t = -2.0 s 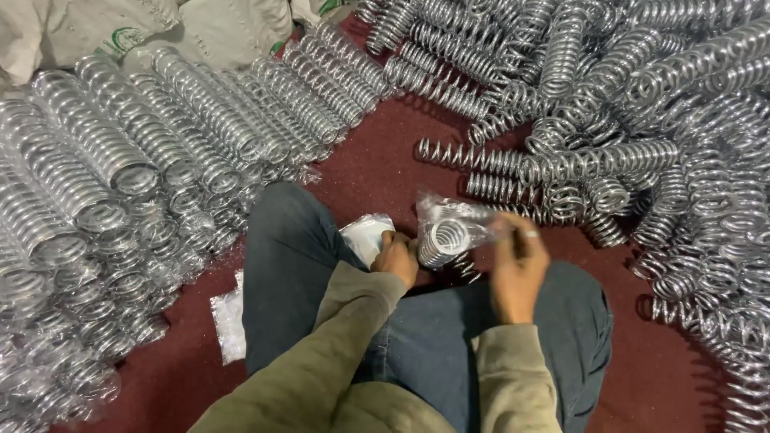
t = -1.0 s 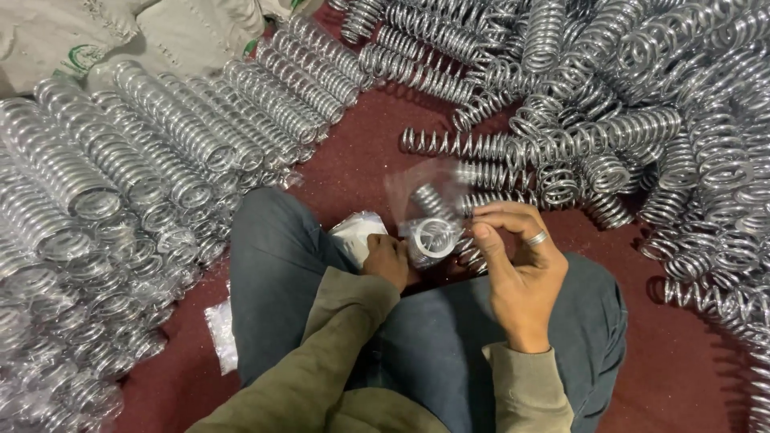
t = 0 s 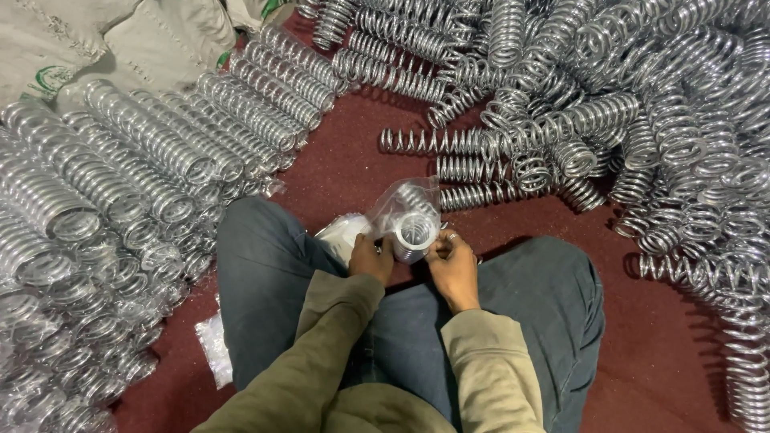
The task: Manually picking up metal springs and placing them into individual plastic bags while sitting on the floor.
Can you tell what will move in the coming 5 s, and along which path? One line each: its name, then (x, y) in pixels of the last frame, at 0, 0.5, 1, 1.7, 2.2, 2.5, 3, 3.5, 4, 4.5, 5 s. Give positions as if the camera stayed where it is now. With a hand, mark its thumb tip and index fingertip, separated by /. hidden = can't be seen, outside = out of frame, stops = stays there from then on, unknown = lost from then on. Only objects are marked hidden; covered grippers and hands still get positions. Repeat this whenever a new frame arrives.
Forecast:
chrome coil spring: (413, 235) (415, 234) (413, 235) (416, 235) (416, 237) (419, 235) (397, 217) (329, 253) (331, 240) (266, 274) (336, 287)
clear plastic bag: (407, 215) (409, 215) (410, 215) (414, 215) (415, 237) (417, 235) (397, 209) (328, 246) (331, 240) (269, 272) (336, 287)
left hand: (387, 236)/(381, 244) (385, 238)/(382, 245) (386, 240)/(384, 244) (390, 243)/(389, 246) (395, 250)/(387, 251) (392, 248)/(390, 245) (418, 252)/(393, 222) (355, 252)/(359, 226) (366, 223)/(378, 213) (350, 261)/(357, 224) (420, 273)/(426, 254)
right hand: (431, 253)/(429, 240) (431, 248)/(431, 233) (433, 254)/(434, 243) (430, 251)/(428, 243) (430, 250)/(437, 247) (437, 259)/(440, 259) (418, 269)/(416, 235) (385, 242)/(383, 227) (378, 225)/(388, 212) (401, 231)/(402, 224) (400, 290)/(399, 284)

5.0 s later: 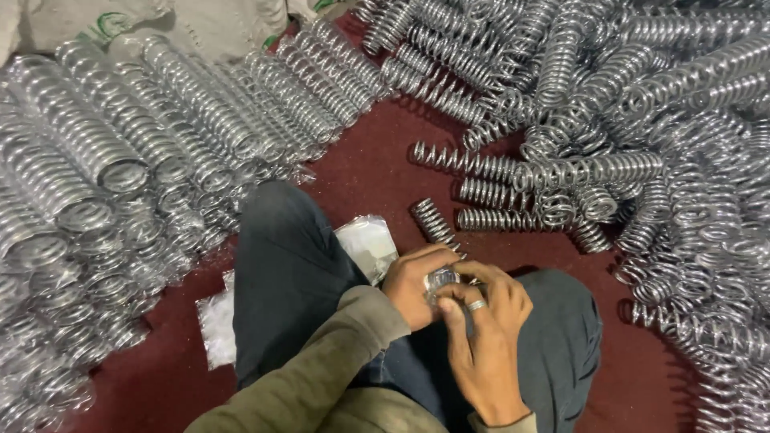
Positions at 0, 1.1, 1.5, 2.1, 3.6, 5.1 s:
chrome coil spring: (442, 285) (307, 76) (307, 84) stops
clear plastic bag: (442, 285) (307, 76) (307, 84) stops
chrome coil spring: (438, 231) (438, 231) (438, 231) (440, 241) (454, 248) (454, 241)
clear plastic bag: hidden hidden hidden (366, 248) (410, 347) (457, 252)
left hand: (454, 286)/(461, 269) (354, 129)/(338, 97) (344, 131)/(336, 96) (359, 248)/(346, 222) (355, 303)/(413, 294) (448, 216)/(448, 223)
right hand: (446, 299)/(440, 293) (472, 313)/(483, 291) (466, 291)/(481, 267) (466, 288)/(471, 281) (490, 274)/(484, 278) (480, 234)/(469, 242)

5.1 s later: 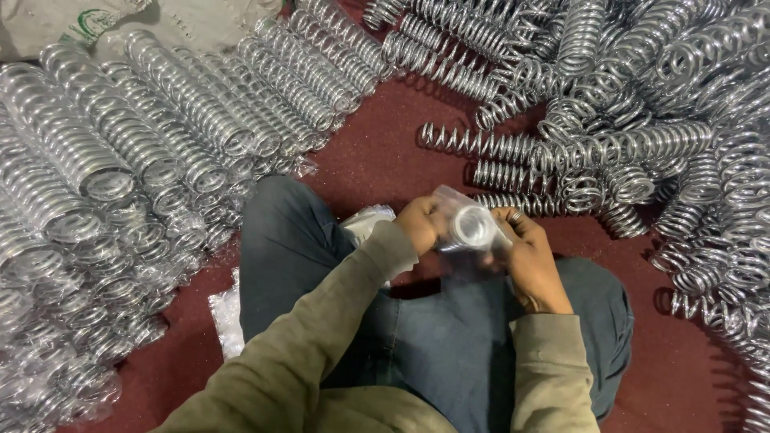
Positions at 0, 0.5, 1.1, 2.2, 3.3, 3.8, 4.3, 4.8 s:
chrome coil spring: (467, 229) (465, 228) (463, 236) (422, 243) (440, 301) (445, 307) (456, 303) (461, 318)
clear plastic bag: (469, 241) (467, 250) (450, 219) (418, 237) (435, 303) (443, 309) (456, 304) (462, 319)
left hand: (460, 202)/(461, 210) (437, 223)/(448, 225) (436, 239)/(427, 232) (439, 294)/(413, 232) (452, 298)/(462, 295) (461, 296)/(468, 294) (460, 310)/(465, 277) (453, 313)/(469, 289)
right hand: (493, 222)/(481, 231) (476, 219)/(468, 222) (460, 237)/(461, 232) (443, 269)/(434, 247) (446, 294)/(461, 255) (458, 296)/(451, 257) (470, 306)/(453, 274) (464, 327)/(464, 288)

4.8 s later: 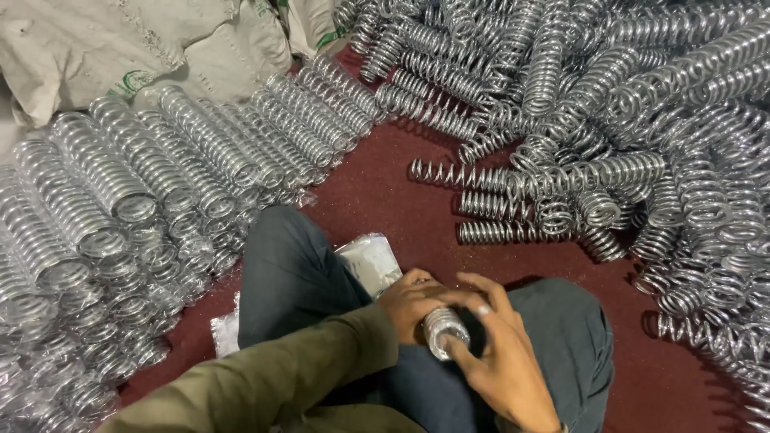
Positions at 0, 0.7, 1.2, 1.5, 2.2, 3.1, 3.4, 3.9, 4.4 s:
chrome coil spring: (444, 331) (330, 98) stops
clear plastic bag: (444, 331) (330, 98) stops
chrome coil spring: (427, 113) (427, 113) (427, 113) (427, 113) (457, 269) (442, 260) (442, 260) (442, 260) (451, 256)
clear plastic bag: hidden hidden hidden hidden hidden (393, 254) (446, 339) (429, 366) (470, 285)
left hand: (442, 333)/(456, 310) (365, 134)/(340, 95) (373, 127)/(350, 100) (392, 93)/(375, 93) (410, 194)/(397, 188) (397, 232)/(411, 224) (401, 281)/(436, 277) (423, 291)/(435, 321) (451, 230)/(457, 243)
right hand: (446, 338)/(445, 301) (521, 355)/(525, 353) (518, 355)/(519, 354) (518, 352)/(519, 348) (438, 262)/(461, 239) (409, 275)/(458, 231) (490, 289)/(479, 294) (462, 314)/(466, 331) (483, 240)/(473, 249)

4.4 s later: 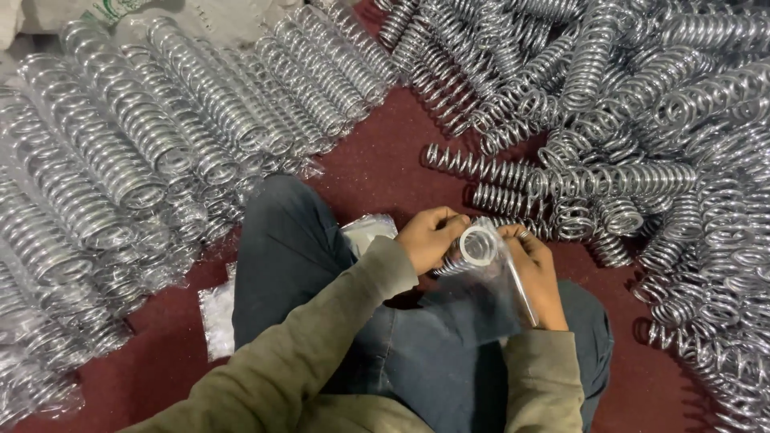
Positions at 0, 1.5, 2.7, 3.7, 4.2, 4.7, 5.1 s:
chrome coil spring: (464, 251) (462, 261) (423, 277) (437, 308) (389, 18) (371, 38) (359, 39)
clear plastic bag: (479, 283) (473, 246) (426, 280) (437, 308) (389, 17) (371, 38) (359, 39)
left hand: (465, 222)/(468, 237) (458, 282)/(455, 248) (424, 279)/(425, 224) (437, 321)/(441, 288) (383, 69)/(415, 35) (391, 87)/(385, 53) (434, 58)/(408, 48)
right hand: (499, 237)/(488, 246) (498, 247)/(517, 267) (467, 251)/(461, 243) (440, 307)/(428, 260) (529, 366)/(532, 357) (552, 372)/(528, 365) (532, 381)/(530, 374)

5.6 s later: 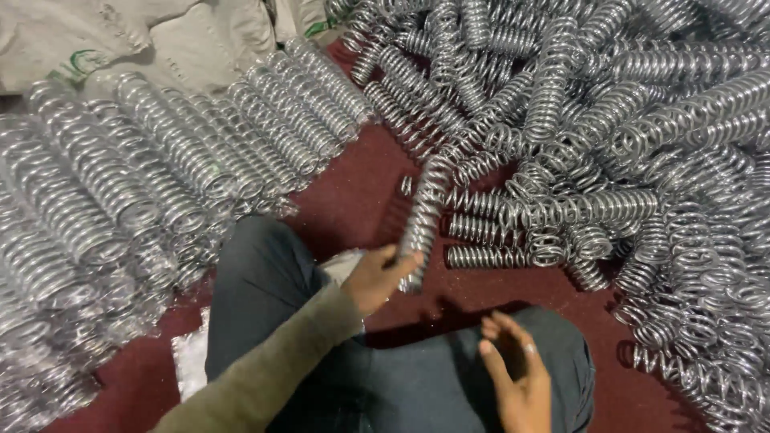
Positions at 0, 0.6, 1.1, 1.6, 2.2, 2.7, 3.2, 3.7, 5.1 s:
chrome coil spring: (423, 224) (433, 292) (432, 301) (428, 308) (428, 308) (428, 308) (436, 297) (436, 298) (421, 351)
clear plastic bag: hidden (360, 274) (361, 252) (414, 417) (407, 413) (392, 381) (438, 307) (439, 289) (423, 350)
left hand: (420, 255)/(421, 260) (345, 255)/(343, 248) (352, 231)/(368, 226) (376, 341)/(407, 332) (426, 360)/(430, 368) (416, 309)/(420, 317) (420, 277)/(422, 283) (400, 285)/(395, 289) (448, 339)/(456, 340)
right hand: (484, 343)/(494, 317) (407, 301)/(426, 276) (400, 305)/(425, 278) (476, 337)/(465, 337) (456, 359)/(453, 369) (452, 338)/(446, 341) (453, 291)/(446, 288) (425, 300)/(427, 291) (430, 351)/(418, 323)

